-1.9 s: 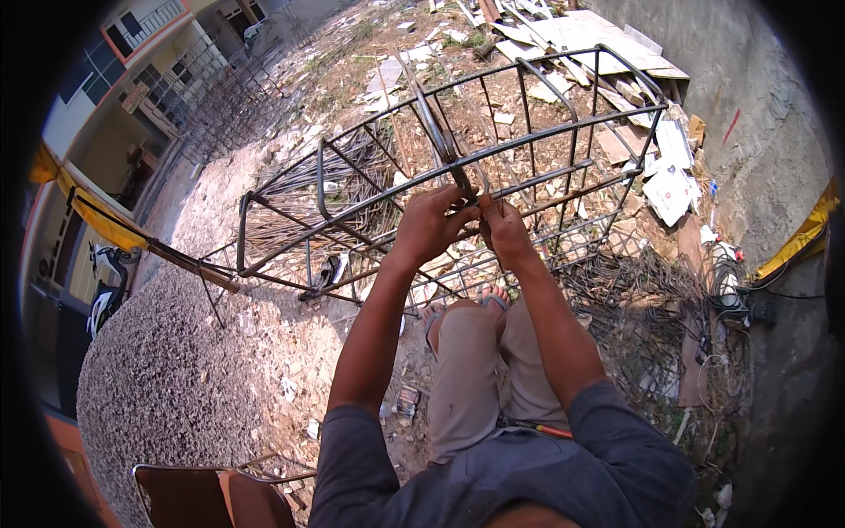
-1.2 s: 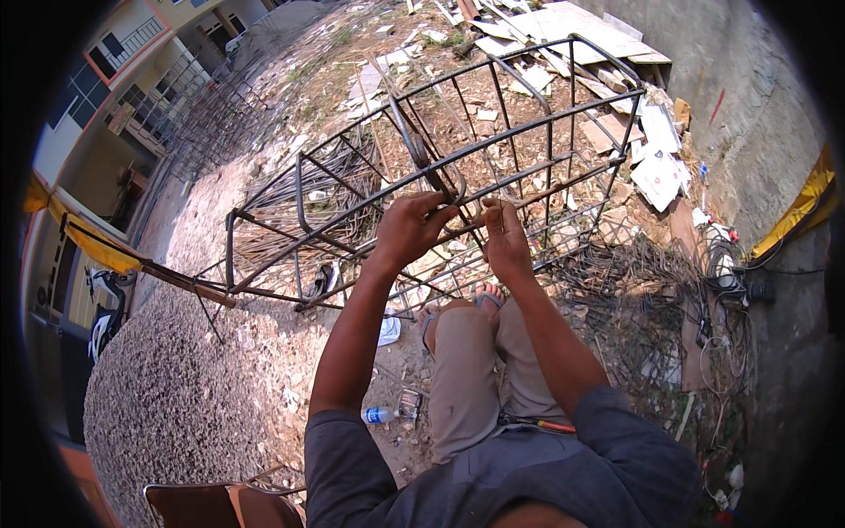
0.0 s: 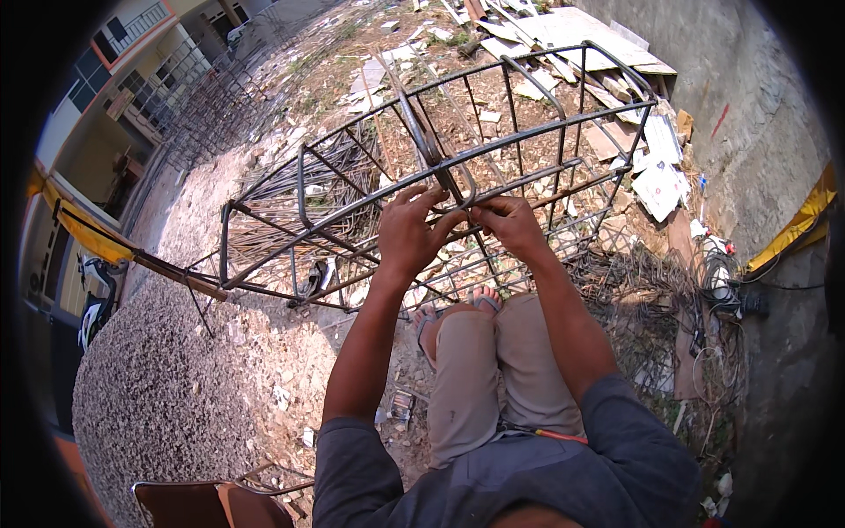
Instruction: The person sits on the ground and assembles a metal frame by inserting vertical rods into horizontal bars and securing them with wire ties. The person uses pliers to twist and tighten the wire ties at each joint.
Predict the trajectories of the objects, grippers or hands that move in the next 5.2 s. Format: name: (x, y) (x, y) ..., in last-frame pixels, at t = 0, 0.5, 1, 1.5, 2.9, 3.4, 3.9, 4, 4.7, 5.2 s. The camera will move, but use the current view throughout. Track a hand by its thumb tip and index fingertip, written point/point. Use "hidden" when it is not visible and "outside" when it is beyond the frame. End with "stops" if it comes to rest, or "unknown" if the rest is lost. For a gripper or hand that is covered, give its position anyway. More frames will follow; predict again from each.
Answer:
left hand: (462, 215)/(442, 193) (462, 214)/(448, 200) (461, 212)/(448, 200) stops
right hand: (475, 213)/(468, 208) (479, 209)/(470, 203) (475, 200)/(473, 190) (476, 212)/(474, 208) (476, 211)/(472, 216) (491, 211)/(479, 213) (474, 201)/(470, 204) (474, 198)/(469, 200) (484, 222)/(474, 211) (479, 220)/(473, 210)

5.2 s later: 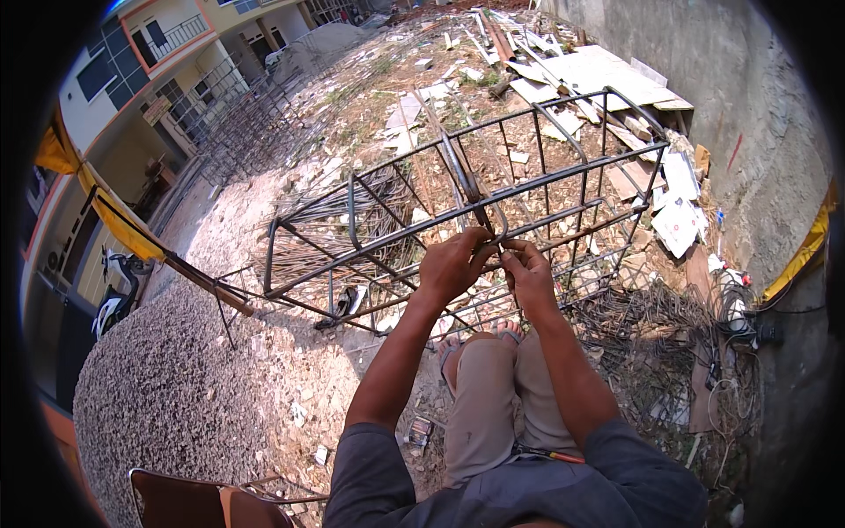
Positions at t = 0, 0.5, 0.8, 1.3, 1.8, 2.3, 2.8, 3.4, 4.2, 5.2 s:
orange-handled pliers: (551, 455) (551, 455) (551, 455) (551, 455) (551, 455) (551, 455) (551, 455) (551, 455) (551, 455) (563, 408)
thin tie wire: (499, 244) (497, 246) (497, 244) (499, 243) (502, 243) (510, 255) (510, 255) (514, 258) (504, 255) (504, 255)
right hand: (507, 252)/(502, 243) (493, 249)/(498, 245) (493, 249)/(500, 246) (504, 244)/(501, 249) (505, 239)/(502, 254) (509, 241)/(500, 243) (507, 256)/(514, 246) (504, 248)/(511, 248) (503, 355)/(504, 350) (549, 415)/(548, 414)

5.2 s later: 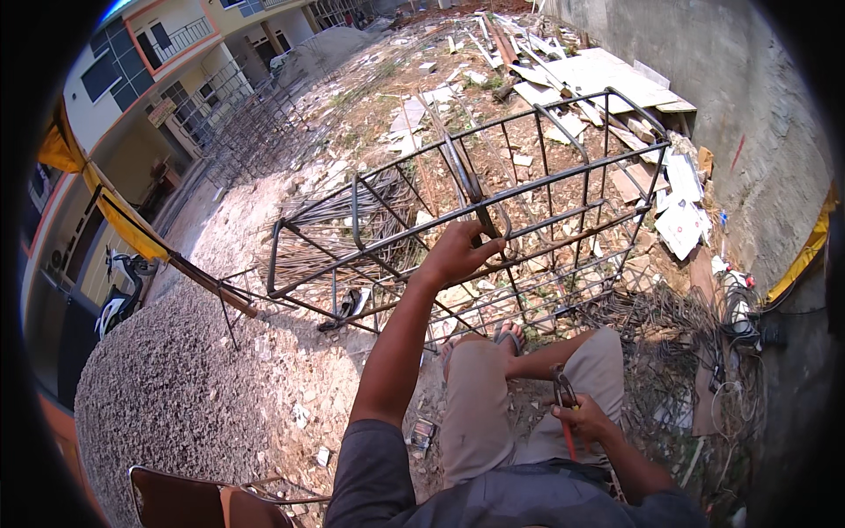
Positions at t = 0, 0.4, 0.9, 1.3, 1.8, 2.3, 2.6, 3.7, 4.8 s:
orange-handled pliers: (565, 409) (516, 359) (542, 303) (539, 300) (534, 298) (546, 289) (544, 293) (523, 303) (518, 305)
left hand: (499, 245)/(490, 238) (502, 245)/(491, 238) (500, 244)/(489, 238) (500, 245)/(491, 240) (489, 253)/(484, 242) (491, 253)/(488, 241) (489, 255)/(486, 238) (482, 256)/(485, 241) (481, 257)/(486, 239)
right hand: (551, 416)/(550, 416) (505, 373)/(502, 382) (536, 324)/(542, 290) (528, 322)/(534, 284) (524, 311)/(526, 313) (545, 320)/(555, 290) (541, 320)/(550, 298) (533, 334)/(508, 327) (513, 340)/(531, 312)

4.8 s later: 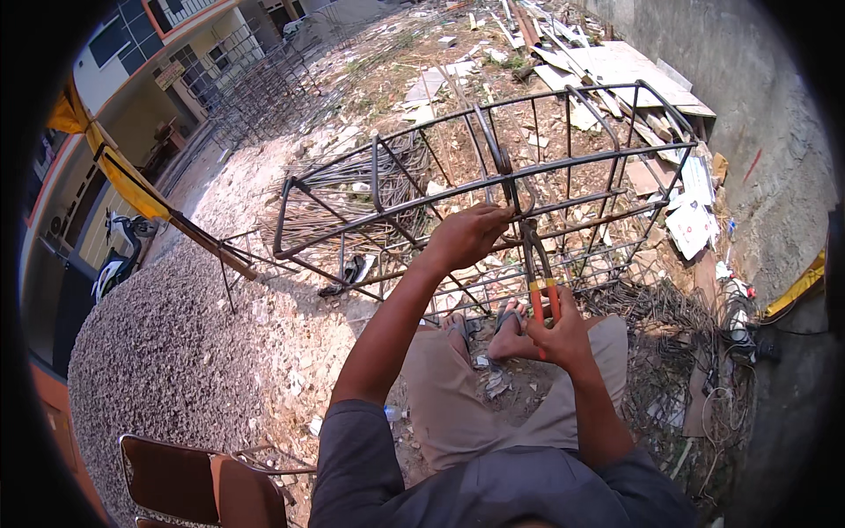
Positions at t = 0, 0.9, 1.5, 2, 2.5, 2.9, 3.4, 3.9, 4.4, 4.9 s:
orange-handled pliers: (541, 281) (556, 279) (559, 274) (539, 282) (546, 284) (553, 279) (553, 286) (552, 278) stops
thin tie wire: (520, 219) (521, 222) (521, 221) (524, 219) (522, 237) (520, 238) (530, 238) stops
left hand: (504, 229)/(510, 212) (503, 229)/(506, 216) (507, 228)/(510, 216) (506, 229)/(511, 212) (518, 249)/(519, 243) (517, 242)/(521, 245) (526, 240)/(532, 245) (526, 246)/(530, 249) (523, 243)/(526, 248) (530, 246)/(532, 250)
right hand: (529, 317)/(548, 290) (551, 294)/(548, 303) (549, 299)/(564, 281) (547, 303)/(509, 321) (531, 305)/(535, 293) (536, 284)/(534, 292) (547, 277)/(530, 287) (531, 275)/(529, 272) (529, 269)/(526, 275) (533, 266)/(534, 289)

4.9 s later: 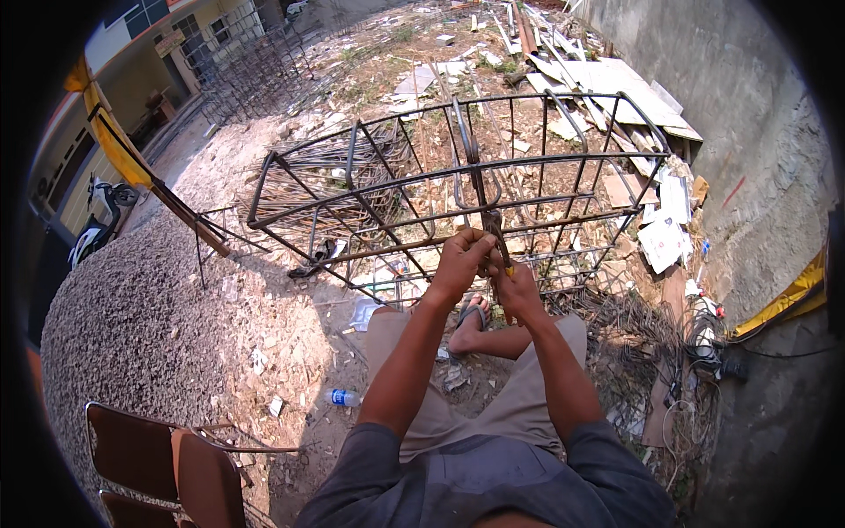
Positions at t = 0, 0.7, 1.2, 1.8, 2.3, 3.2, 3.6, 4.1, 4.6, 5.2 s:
orange-handled pliers: (507, 267) (523, 404) (513, 431) stops
thin tie wire: (490, 235) (473, 243) (474, 213) (465, 213) (466, 213) (474, 220) (479, 222) (485, 227) (472, 247) (482, 224)
left hand: (491, 237)/(493, 242) (477, 249)/(481, 250) (476, 220)/(478, 211) (483, 218)/(490, 211) (482, 216)/(487, 215) (473, 231)/(475, 226) (470, 228)/(471, 228) (481, 235)/(482, 233) (463, 235)/(466, 234) (472, 220)/(473, 204)
right hand: (492, 257)/(493, 280) (512, 409)/(521, 402) (514, 401)/(523, 381) (478, 205)/(484, 195) (477, 205)/(483, 203) (481, 225)/(481, 217) (475, 220)/(476, 217) (471, 223)/(470, 225) (475, 264)/(472, 270) (518, 443)/(519, 430)

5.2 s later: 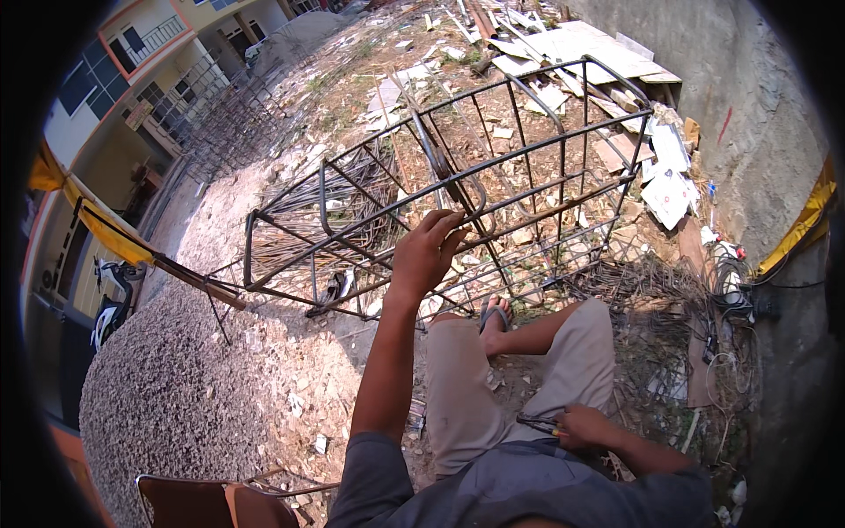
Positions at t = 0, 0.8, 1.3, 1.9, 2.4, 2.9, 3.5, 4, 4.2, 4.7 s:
orange-handled pliers: (554, 428) (503, 305) (486, 282) (487, 289) (498, 284) (485, 290) (495, 282) (490, 288) (487, 291) (500, 284)
thin tie wire: (471, 232) (471, 232) (465, 228) (459, 227) (459, 228) (458, 230) (460, 226) (448, 245) (461, 242) (466, 249)
left hand: (463, 233)/(461, 216) (457, 229)/(460, 219) (458, 229)/(461, 220) (452, 229)/(461, 217) (449, 231)/(460, 218) (451, 231)/(459, 217) (453, 230)/(458, 219) (446, 261)/(444, 244) (463, 248)/(475, 242) (466, 250)/(469, 255)
right hand: (560, 440)/(560, 426) (496, 314)/(496, 301) (479, 286)/(483, 263) (487, 304)/(477, 301) (496, 300)/(499, 295) (478, 326)/(485, 300) (497, 305)/(505, 287) (495, 295)/(483, 310) (502, 295)/(484, 313) (499, 299)/(502, 281)

